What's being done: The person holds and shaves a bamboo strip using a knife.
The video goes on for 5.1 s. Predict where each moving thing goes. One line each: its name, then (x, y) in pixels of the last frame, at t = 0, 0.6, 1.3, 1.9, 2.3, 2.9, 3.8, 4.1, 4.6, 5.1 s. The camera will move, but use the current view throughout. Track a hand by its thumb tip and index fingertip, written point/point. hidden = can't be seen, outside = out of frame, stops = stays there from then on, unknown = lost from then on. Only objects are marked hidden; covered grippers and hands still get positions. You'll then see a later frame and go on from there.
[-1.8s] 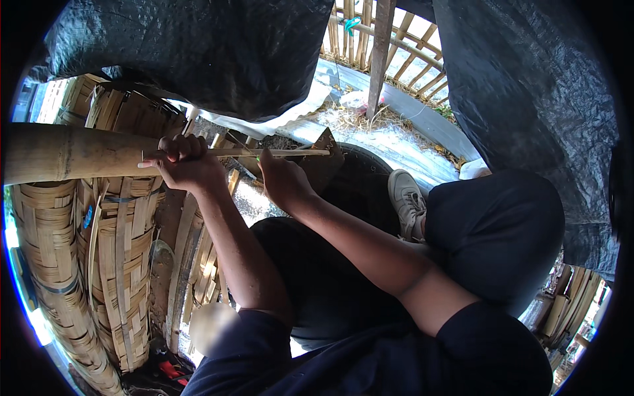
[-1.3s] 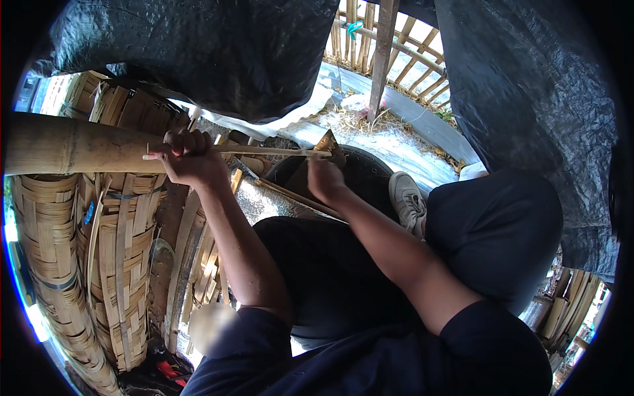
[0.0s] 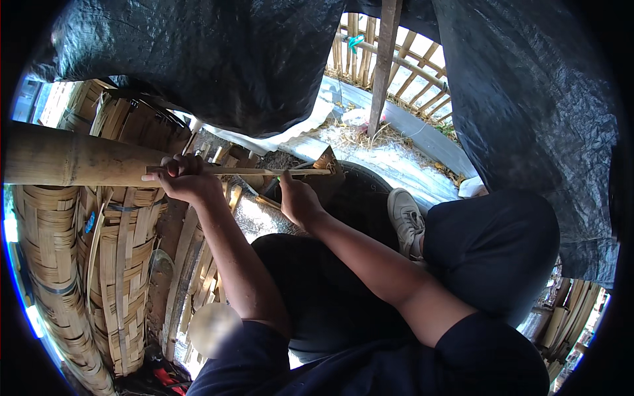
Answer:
thin bamboo strip: (239, 171) (238, 167) (236, 167) (236, 171) (237, 171) (240, 165) (224, 174) (234, 170) (245, 161) (240, 163)
small knife with green handle: (281, 174) (307, 171) (340, 179) (303, 174) (334, 179) (338, 177) (333, 173) (331, 168) (327, 164) (330, 154)
left hand: (147, 170)/(173, 171) (150, 159)/(177, 165) (147, 167)/(185, 161) (142, 174)/(179, 170) (143, 172)/(178, 168) (146, 166)/(186, 163) (170, 139)/(202, 140) (179, 138)/(206, 135) (155, 156)/(193, 161) (149, 164)/(191, 164)
right hand: (285, 192)/(287, 178) (311, 189)/(312, 180) (342, 196)/(345, 191) (303, 183)/(309, 182) (334, 190)/(336, 189) (336, 186)/(339, 188) (335, 175)/(342, 180) (331, 171)/(335, 180) (331, 163)/(327, 175) (334, 153)/(330, 168)

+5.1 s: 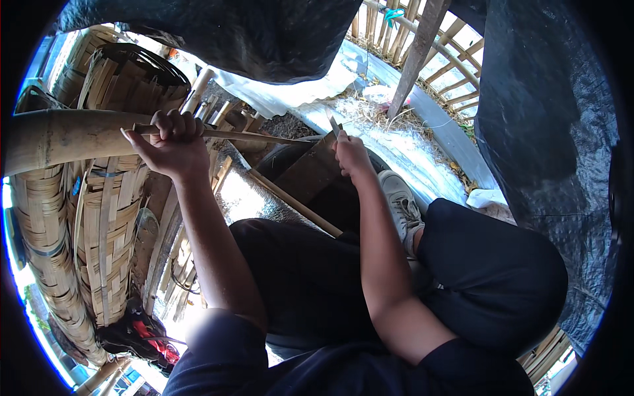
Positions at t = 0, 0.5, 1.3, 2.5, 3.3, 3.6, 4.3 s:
thin bamboo strip: (223, 135) (209, 136) (197, 142) (230, 124) (218, 137) (225, 131) (218, 137)
small knife with green handle: (338, 132) (233, 137) (272, 141) (372, 144) (313, 118) (246, 129) (286, 138)
left hand: (123, 133)/(166, 133) (133, 123)/(157, 136) (105, 151)/(147, 152) (112, 164)/(134, 159) (122, 136)/(148, 132) (121, 130)/(149, 133) (129, 136)/(153, 142)
right hand: (342, 131)/(336, 146) (238, 143)/(245, 152) (274, 143)/(281, 153) (363, 147)/(366, 161) (325, 123)/(323, 138) (256, 143)/(268, 156) (286, 142)/(294, 151)

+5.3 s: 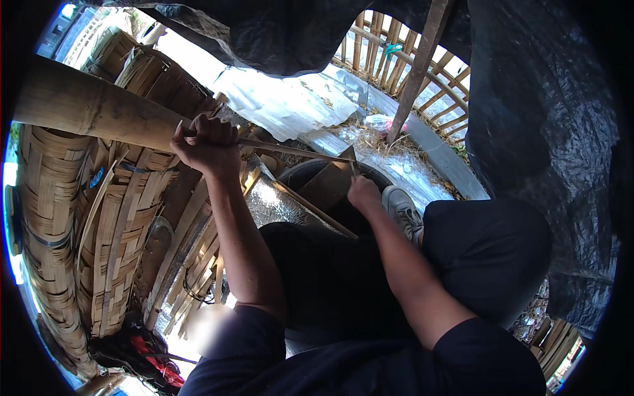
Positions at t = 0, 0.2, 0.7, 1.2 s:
small knife with green handle: (354, 169) (334, 153) (338, 150) (324, 156)
right hand: (348, 174)/(351, 182) (337, 161)/(340, 171) (340, 158)/(343, 167) (324, 159)/(329, 168)

